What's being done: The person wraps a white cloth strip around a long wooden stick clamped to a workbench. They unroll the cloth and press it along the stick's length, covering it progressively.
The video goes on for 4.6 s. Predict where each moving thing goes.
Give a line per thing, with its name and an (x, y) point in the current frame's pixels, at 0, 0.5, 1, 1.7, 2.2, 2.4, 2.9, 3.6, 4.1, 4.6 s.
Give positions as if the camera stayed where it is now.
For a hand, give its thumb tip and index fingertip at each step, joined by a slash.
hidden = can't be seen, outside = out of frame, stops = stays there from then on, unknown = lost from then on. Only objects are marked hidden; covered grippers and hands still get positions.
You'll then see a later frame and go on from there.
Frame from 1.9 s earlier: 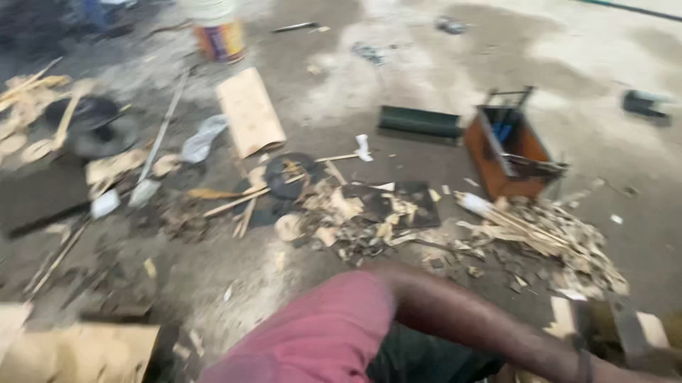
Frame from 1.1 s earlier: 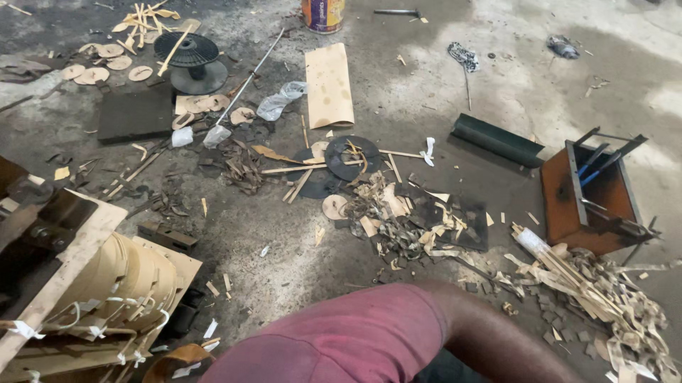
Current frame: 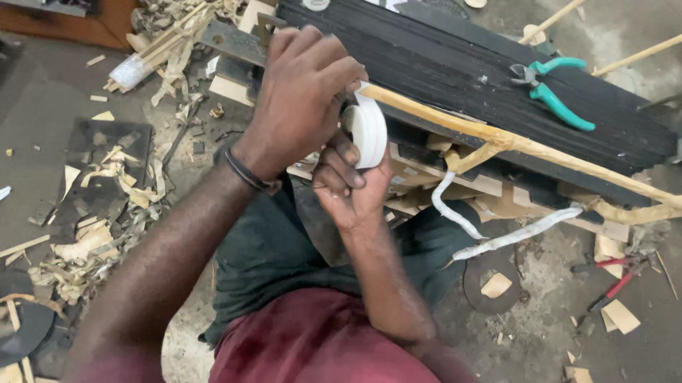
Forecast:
roll of white cloth tape: (365, 134) (369, 132) (409, 50) (407, 95) (382, 112) (388, 119) (367, 136) (437, 30) (435, 68) (390, 122)
left hand: (350, 95)/(354, 95) (387, 133)/(365, 100) unknown
right hand: (381, 132)/(352, 130) (376, 160)/(346, 137) (446, 92)/(436, 53) (404, 100)/(439, 71) (405, 98)/(381, 97) (406, 104)/(380, 112) (389, 135)/(364, 116) (431, 106)/(421, 80) (429, 88)/(477, 64) (417, 116)/(393, 102)

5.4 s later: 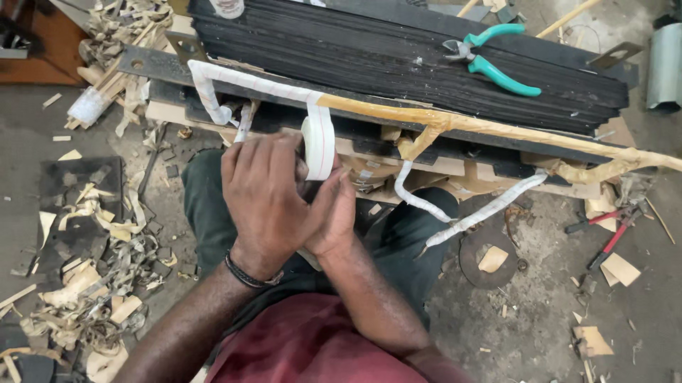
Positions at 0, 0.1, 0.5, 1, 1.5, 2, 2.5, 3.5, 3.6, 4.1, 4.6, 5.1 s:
roll of white cloth tape: (318, 147) (316, 150) (313, 128) (358, 44) (361, 95) (336, 141) (329, 150) (365, 80) (370, 84) (350, 143) (349, 145) (342, 130)
left hand: (333, 168)/(295, 135) (327, 167)/(298, 138) (326, 125)/(297, 110) (391, 41)/(360, 33) (334, 62)/(328, 59) (312, 101)/(321, 90) (333, 145)/(308, 123) (419, 57)/(387, 31) (421, 47)/(385, 30) (333, 96)/(336, 90) (328, 112)/(330, 104) (368, 137)/(344, 103)
right hand: (345, 161)/(313, 141) (335, 163)/(306, 144) (370, 140)/(350, 126) (388, 95)/(374, 61) (362, 114)/(395, 84) (359, 131)/(332, 137) (351, 139)/(321, 150) (385, 85)/(398, 51) (382, 89)/(407, 59) (367, 135)/(345, 123) (362, 135)/(337, 135) (355, 167)/(333, 144)

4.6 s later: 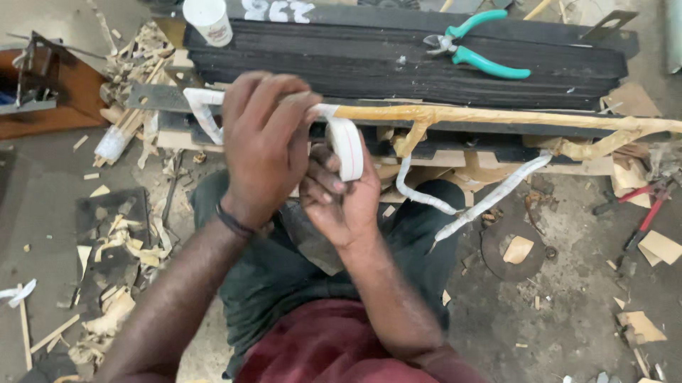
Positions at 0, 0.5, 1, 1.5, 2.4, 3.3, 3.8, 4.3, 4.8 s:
roll of white cloth tape: (345, 149) (336, 136) (356, 93) (359, 104) (351, 151) (398, 53) (392, 90) (372, 142) (374, 155)
left hand: (317, 119)/(318, 112) (358, 139)/(331, 109) (383, 58)/(354, 58) (358, 64)/(338, 71) (331, 135)/(344, 119) (407, 63)/(371, 60) (408, 57)/(371, 63) (357, 122)/(358, 106) (356, 132)/(362, 117)
right hand: (357, 138)/(331, 140) (355, 170)/(331, 150) (392, 103)/(369, 76) (369, 116)/(374, 89) (361, 139)/(344, 144) (394, 112)/(371, 93) (385, 107)/(381, 92) (388, 125)/(365, 123) (393, 148)/(371, 151)

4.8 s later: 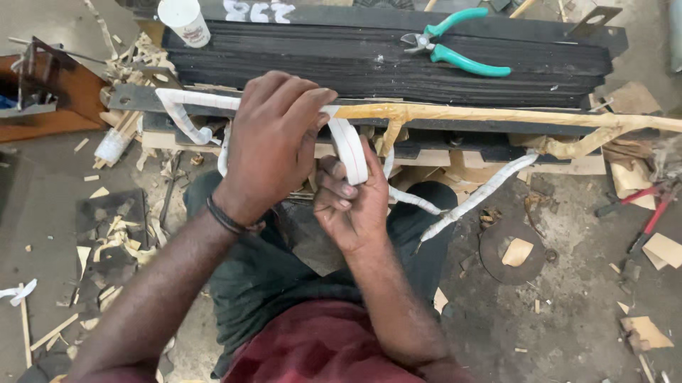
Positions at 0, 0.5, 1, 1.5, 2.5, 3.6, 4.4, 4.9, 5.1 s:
roll of white cloth tape: (347, 151) (351, 147) (381, 51) (367, 73) (366, 133) (360, 148) (390, 117) (405, 73) (393, 66)
left hand: (321, 127)/(325, 111) (366, 176)/(333, 145) (375, 65)/(356, 67) (384, 58)/(374, 43) (340, 121)/(345, 97) (337, 127)/(346, 117) (401, 128)/(371, 123) (415, 72)/(386, 72) (321, 104)/(335, 103)
right hand: (367, 144)/(344, 147) (375, 170)/(338, 148) (366, 123)/(339, 100) (380, 77)/(360, 68) (380, 133)/(360, 119) (375, 144)/(356, 152) (349, 197)/(393, 164) (381, 102)/(430, 52) (388, 68)/(400, 25)

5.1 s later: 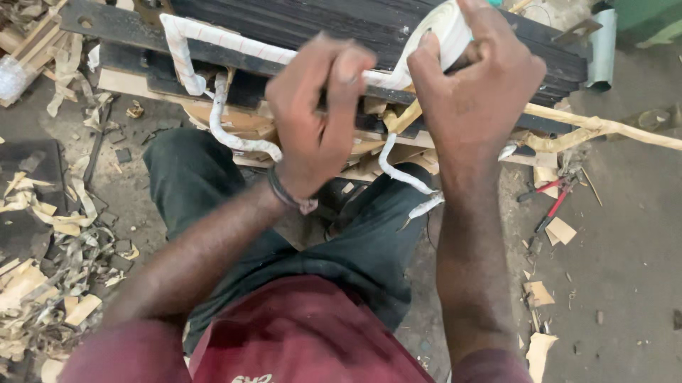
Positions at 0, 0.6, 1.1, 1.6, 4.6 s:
roll of white cloth tape: (439, 40) (392, 50) (380, 100) (387, 120) (406, 69)
left hand: (374, 68)/(380, 69) (384, 56)/(383, 5) (388, 89)/(381, 62) (380, 124)/(378, 108) (396, 61)/(402, 35)
right hand: (432, 42)/outside (394, 31)/(393, 12) (426, 116)/(435, 104) (384, 117)/(410, 113) unknown

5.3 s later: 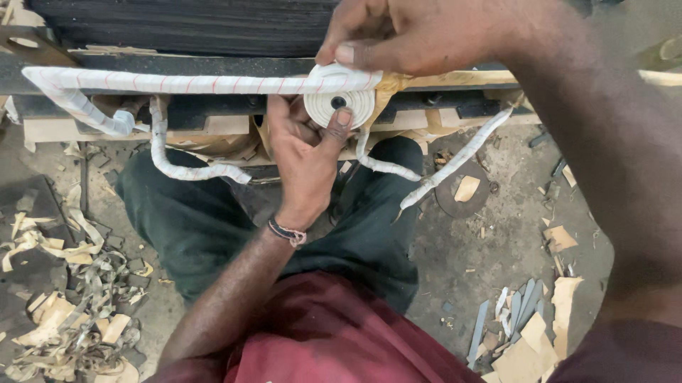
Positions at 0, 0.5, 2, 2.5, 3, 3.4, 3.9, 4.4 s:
roll of white cloth tape: (339, 99) (354, 122) hidden (406, 98) (402, 131) (414, 143) (431, 68) hidden
left hand: (340, 105)/(303, 71) (350, 135)/(345, 107) unknown
right hand: (342, 55)/(336, 50) (372, 160)/(334, 164) (449, 99)/(435, 84) (428, 82)/(412, 74) (423, 117)/(398, 127) (446, 127)/(398, 144) (419, 88)/(454, 59) unknown

